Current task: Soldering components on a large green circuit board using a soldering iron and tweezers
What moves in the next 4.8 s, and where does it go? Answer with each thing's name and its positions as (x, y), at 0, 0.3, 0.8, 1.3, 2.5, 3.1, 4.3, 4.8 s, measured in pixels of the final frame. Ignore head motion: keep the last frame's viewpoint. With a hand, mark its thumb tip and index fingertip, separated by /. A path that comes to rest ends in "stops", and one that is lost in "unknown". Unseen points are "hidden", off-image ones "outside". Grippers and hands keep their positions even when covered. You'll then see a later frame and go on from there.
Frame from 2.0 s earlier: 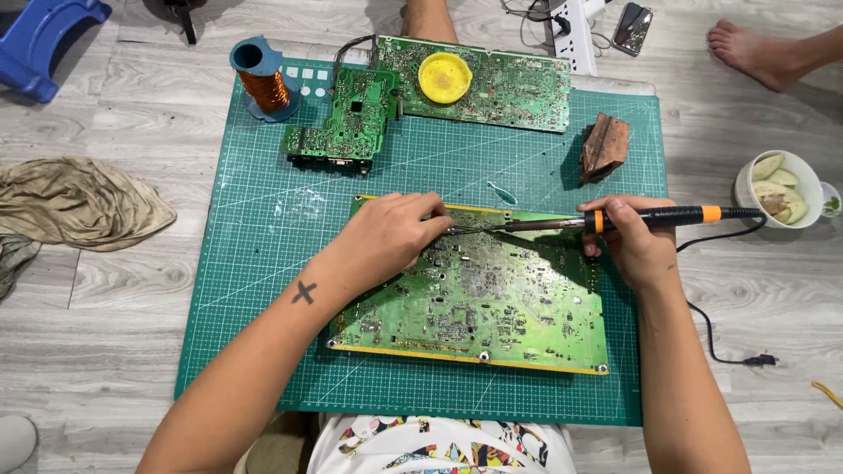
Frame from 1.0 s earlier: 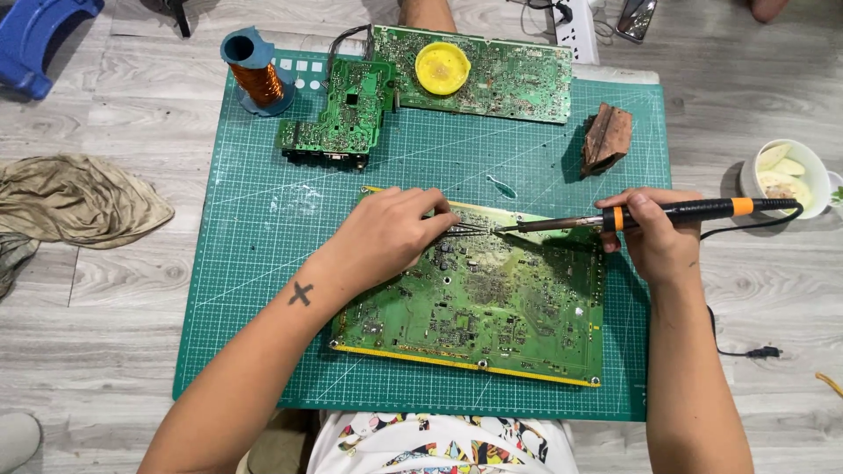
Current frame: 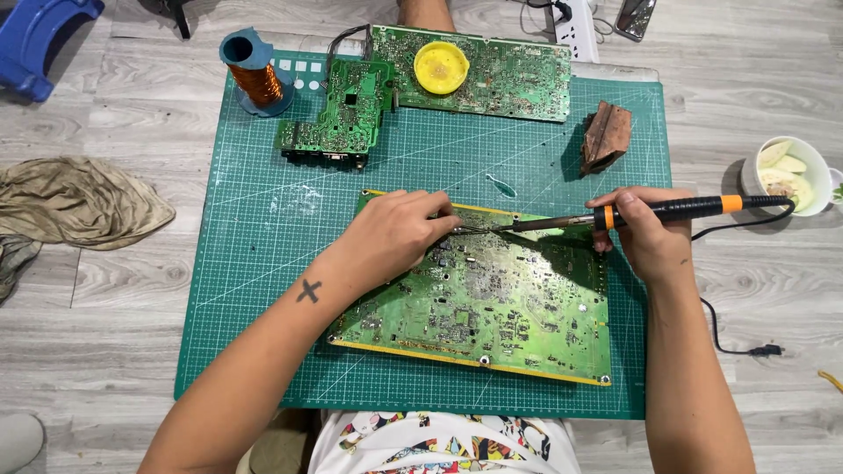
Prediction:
black and orange soldering iron: (635, 215) (635, 216) (638, 219) (638, 219) (640, 220) (639, 219) (725, 257) (681, 279)
metal tweezers: (462, 229) (463, 230) (461, 230) (462, 232) (463, 232) (464, 232) (364, 189) (388, 250)
large green circuit board with yellow edges: (474, 287) (474, 287) (474, 287) (474, 287) (474, 287) (474, 287) (474, 287) (492, 290)
left hand: (435, 225)/(456, 219) (431, 224)/(456, 218) (431, 222)/(454, 219) (426, 226)/(455, 220) (426, 228)/(454, 220) (433, 226)/(457, 221) (347, 202)/(338, 211) (369, 249)/(362, 265)
right hand: (621, 197)/(599, 201) (619, 198)/(596, 204) (627, 203)/(603, 205) (628, 205)/(605, 209) (629, 204)/(606, 207) (627, 203)/(604, 207) (744, 236)/(694, 234) (699, 257)/(654, 258)

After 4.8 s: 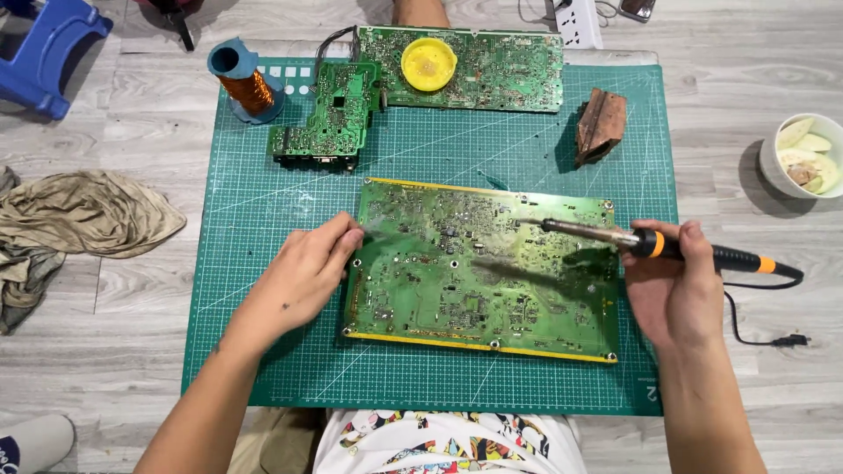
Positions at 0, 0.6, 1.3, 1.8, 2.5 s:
black and orange soldering iron: (674, 248) (657, 212) (672, 237) (668, 242) (657, 242)
metal tweezers: (375, 234) (331, 118) (376, 133) (432, 127) (443, 125)
small L-shaped green circuit board: (331, 116) (342, 120) (404, 136) (413, 143) (410, 147)
left hand: (356, 233)/(351, 250) (338, 155)/(316, 147) (379, 171)/(366, 161) (367, 116)/(402, 106) (372, 158)/(409, 116)
right hand: (692, 223)/(646, 228) (672, 187)/(631, 193) (694, 215)/(648, 210) (687, 222)/(646, 217) (672, 225)/(636, 223)

